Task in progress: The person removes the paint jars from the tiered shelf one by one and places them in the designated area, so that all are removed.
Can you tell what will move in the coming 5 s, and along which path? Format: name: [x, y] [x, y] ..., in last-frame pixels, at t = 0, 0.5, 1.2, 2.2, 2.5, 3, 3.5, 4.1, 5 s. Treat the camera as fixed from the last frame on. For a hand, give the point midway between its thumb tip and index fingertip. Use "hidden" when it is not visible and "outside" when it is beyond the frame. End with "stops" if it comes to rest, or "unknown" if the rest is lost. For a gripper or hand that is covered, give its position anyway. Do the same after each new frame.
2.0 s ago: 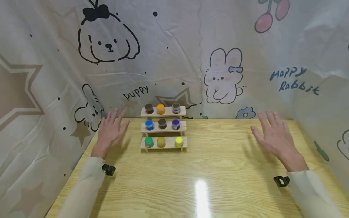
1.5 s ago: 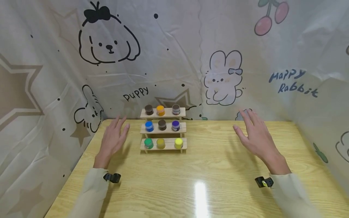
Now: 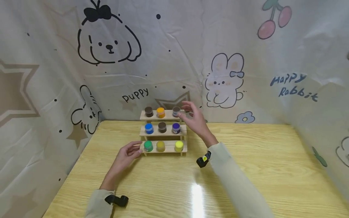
gray-brown paint jar: [176, 112] [177, 111] [186, 112] [199, 124] [199, 128] stops
right hand: [180, 108] [176, 110] [185, 111] [197, 123] [198, 127] [198, 129] [199, 129] [198, 122] [163, 110]

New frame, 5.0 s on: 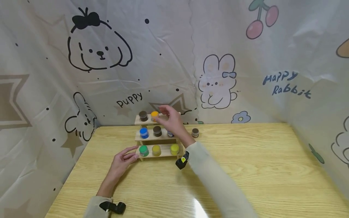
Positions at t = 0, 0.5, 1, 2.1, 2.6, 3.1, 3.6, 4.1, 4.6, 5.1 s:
orange paint jar: [155, 116] [155, 116] [160, 117] [198, 119] [206, 124] [211, 130] stops
right hand: [157, 113] [154, 114] [159, 115] [196, 117] [204, 122] [209, 127] [211, 130] [210, 130] [212, 124] [198, 123]

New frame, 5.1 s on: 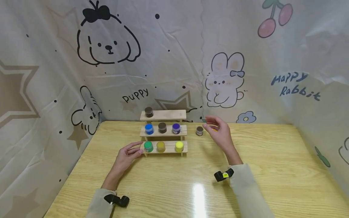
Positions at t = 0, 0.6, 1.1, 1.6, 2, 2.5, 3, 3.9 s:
dark brown paint jar: [149, 111] [149, 111] [149, 111] [149, 111] [149, 112] [151, 111] [163, 112] [191, 116]
right hand: [204, 121] [175, 112] [158, 109] [151, 110] [149, 110] [152, 110] [162, 111] [190, 116]

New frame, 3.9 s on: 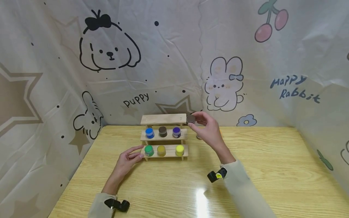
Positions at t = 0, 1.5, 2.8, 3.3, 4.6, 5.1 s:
dark brown paint jar: [191, 119] [235, 130] [235, 136] stops
right hand: [190, 120] [234, 128] [234, 134] [237, 125] [204, 126] [188, 131]

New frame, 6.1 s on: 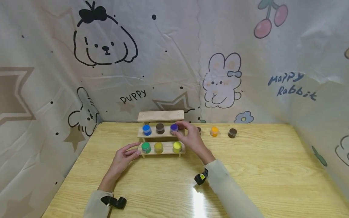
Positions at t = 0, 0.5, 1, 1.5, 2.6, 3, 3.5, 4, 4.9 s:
purple paint jar: [174, 129] [178, 131] [190, 134] [201, 139] [199, 143] stops
right hand: [174, 127] [177, 131] [189, 134] [199, 138] [198, 143] [198, 142] [198, 142] [198, 138] [169, 129]

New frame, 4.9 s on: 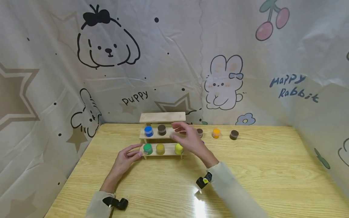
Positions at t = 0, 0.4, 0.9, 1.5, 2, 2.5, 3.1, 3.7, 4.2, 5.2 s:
dark brown paint jar: [162, 130] [162, 130] [161, 130] [165, 130] [173, 131] [187, 136] [205, 138] [218, 139] [219, 143] [219, 145]
right hand: [171, 130] [164, 129] [161, 128] [164, 128] [172, 131] [185, 135] [204, 138] [217, 137] [218, 141] [218, 142]

